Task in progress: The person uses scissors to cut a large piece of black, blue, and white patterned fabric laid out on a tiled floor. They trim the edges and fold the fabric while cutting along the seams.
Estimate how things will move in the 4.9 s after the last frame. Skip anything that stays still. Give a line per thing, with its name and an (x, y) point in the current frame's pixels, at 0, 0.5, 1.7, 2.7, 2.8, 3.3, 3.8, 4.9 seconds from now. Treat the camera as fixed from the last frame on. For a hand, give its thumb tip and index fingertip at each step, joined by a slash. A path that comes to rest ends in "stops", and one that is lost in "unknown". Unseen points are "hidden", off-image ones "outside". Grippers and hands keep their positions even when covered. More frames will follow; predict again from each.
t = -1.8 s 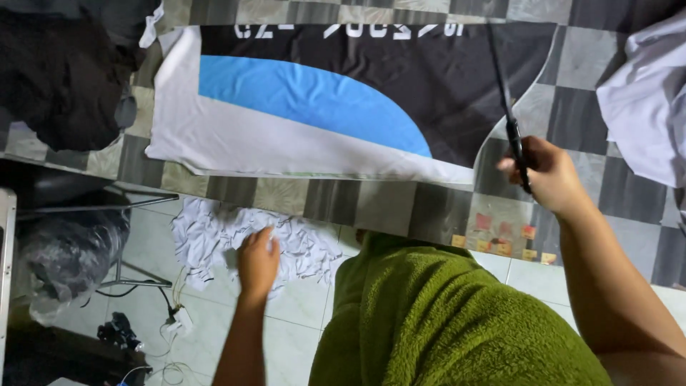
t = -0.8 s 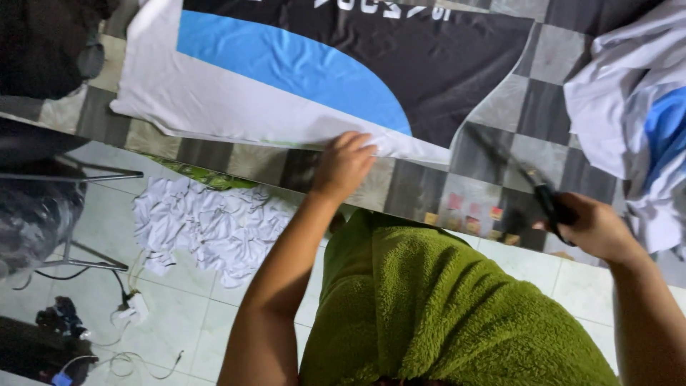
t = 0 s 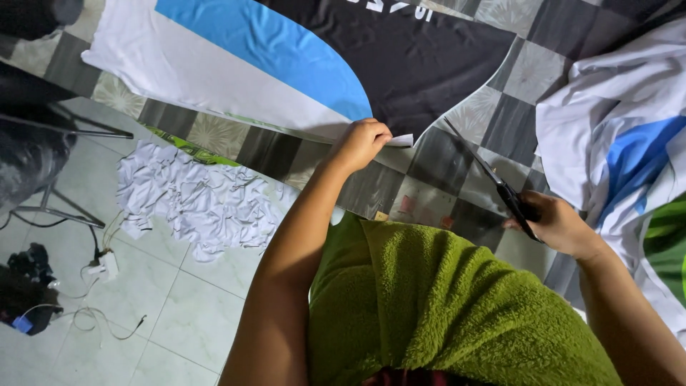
black-handled scissors: (499, 187) (495, 181) (440, 191) stops
black, blue and white fabric panel: (292, 54) (296, 56) (279, 59) (277, 43) (291, 44) (351, 46) (325, 23) outside
left hand: (385, 137)/(388, 140) (388, 156)/(389, 154) (183, 102)/(185, 86) (189, 7)/outside (199, 11)/outside (245, 11)/outside outside outside
right hand: (513, 220)/(509, 210) (507, 221)/(514, 208) (450, 179)/(444, 157) (407, 21)/(448, 21) (420, 16)/(461, 15) outside (328, 35)/(337, 1) (176, 61)/(182, 39)

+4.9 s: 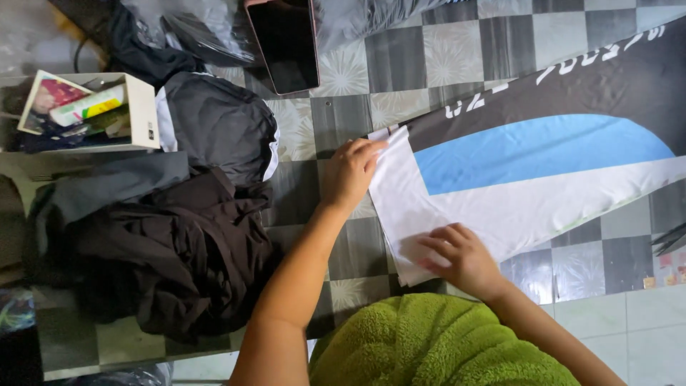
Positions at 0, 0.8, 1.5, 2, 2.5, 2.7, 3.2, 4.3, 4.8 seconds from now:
black, blue and white fabric panel: (541, 152) (540, 147) (539, 144) (524, 145) (517, 138) (515, 138) (512, 133) (505, 126) (511, 124)
left hand: (377, 157)/(387, 145) (370, 147)/(378, 138) (375, 145)/(385, 141) (379, 151)/(381, 132) (390, 159)/(391, 136) (381, 156)/(384, 132) (365, 152)/(372, 134) (360, 144)/(368, 128) (362, 145)/(368, 124)
right hand: (420, 263)/(418, 240) (412, 241)/(415, 240) (414, 241)/(418, 240) (371, 229)/(392, 204) (372, 195)/(400, 184) (401, 198)/(410, 188) (404, 219)/(398, 197) (385, 215)/(378, 197) (385, 216)/(382, 191)

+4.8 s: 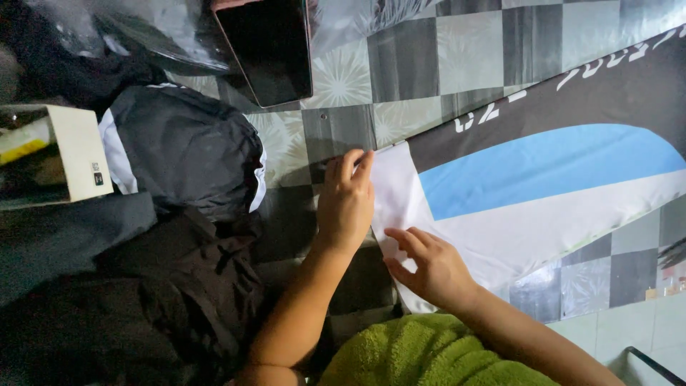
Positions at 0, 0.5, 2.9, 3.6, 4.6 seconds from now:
black-handled scissors: (672, 257) (672, 257) (661, 284) (480, 355) (470, 350)
black, blue and white fabric panel: (547, 166) (563, 171) (617, 216) (578, 215) (575, 233)
left hand: (365, 176)/(372, 154) (442, 201)/(433, 152) (443, 312)/(450, 308) (435, 295)/(440, 290) (441, 322)/(446, 326)
right hand: (391, 258)/(388, 230) (469, 220)/(493, 185) outside outside/(481, 367) outside/(468, 385)

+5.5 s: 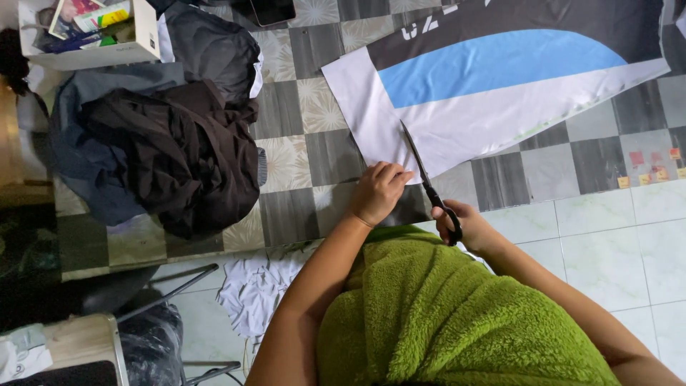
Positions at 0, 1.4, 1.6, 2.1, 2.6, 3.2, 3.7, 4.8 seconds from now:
black-handled scissors: (430, 191) (418, 147) (418, 148) (413, 133) (411, 132) (404, 120) (397, 108) (391, 94)
left hand: (406, 178)/(410, 176) (401, 175)/(406, 175) (402, 174)/(405, 174) (402, 174)/(403, 173) (401, 177)/(399, 178) (401, 182)/(397, 183) (402, 186)/(397, 183) (402, 187)/(396, 189)
right hand: (433, 209)/(440, 222) (416, 158)/(420, 179) (416, 160)/(421, 177) (412, 144)/(417, 165) (409, 145)/(420, 163) (406, 130)/(413, 150) (397, 117)/(406, 139) (390, 103)/(400, 126)

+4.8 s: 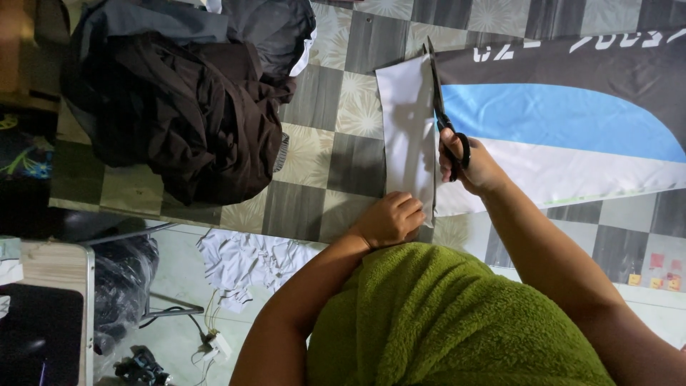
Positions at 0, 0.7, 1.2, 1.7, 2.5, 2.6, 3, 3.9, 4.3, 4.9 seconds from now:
black-handled scissors: (443, 120) (466, 127) (533, 188) (667, 268) (671, 257) stops
black, blue and white fabric panel: (563, 118) (563, 118) (563, 118) (568, 127) (578, 119) (573, 117) (591, 114) (574, 117) (576, 119) (563, 124)
wide white fabric strip: (408, 134) (387, 177) (285, 250) hidden hidden hidden hidden hidden hidden hidden
left hand: (422, 221)/(414, 219) (369, 228)/(375, 225) (295, 293)/(304, 278) (428, 233)/(441, 223) (512, 179)/(517, 175) (517, 187)/(537, 177) (495, 182)/(510, 173) (444, 172)/(454, 166) (461, 186)/(463, 184) (487, 133)/(498, 118)
right hand: (439, 129)/(439, 154) (459, 145)/(461, 155) (511, 208)/(519, 217) (622, 267)/(622, 292) (507, 182)/(516, 142) (523, 158)/(526, 146) (526, 148)/(525, 151) (479, 207)/(477, 201) (475, 211)/(485, 189) (592, 167)/(583, 162)

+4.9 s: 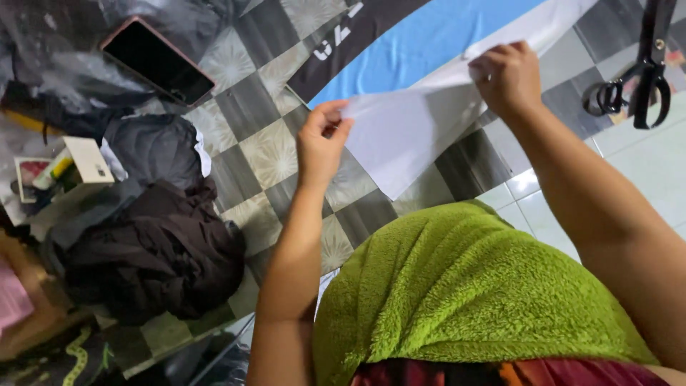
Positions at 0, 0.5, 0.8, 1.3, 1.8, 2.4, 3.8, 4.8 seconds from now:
black, blue and white fabric panel: (439, 43) (441, 46) (439, 45) (438, 46) (416, 61) (398, 66) (382, 74) (378, 75)
left hand: (349, 121)/(345, 105) (349, 128)/(343, 112) (374, 165)/(375, 150) (395, 196)/(402, 193) (331, 133)/(336, 131) (329, 130)/(327, 131) (329, 127)/(331, 126) (322, 125)/(322, 129)
right hand: (480, 63)/(469, 66) (516, 40)/(510, 37) (519, 59)/(514, 57) (419, 146)/(414, 144) (362, 161)/(371, 158) (350, 136)/(354, 135) (343, 136)/(348, 138) (354, 148)/(356, 147)

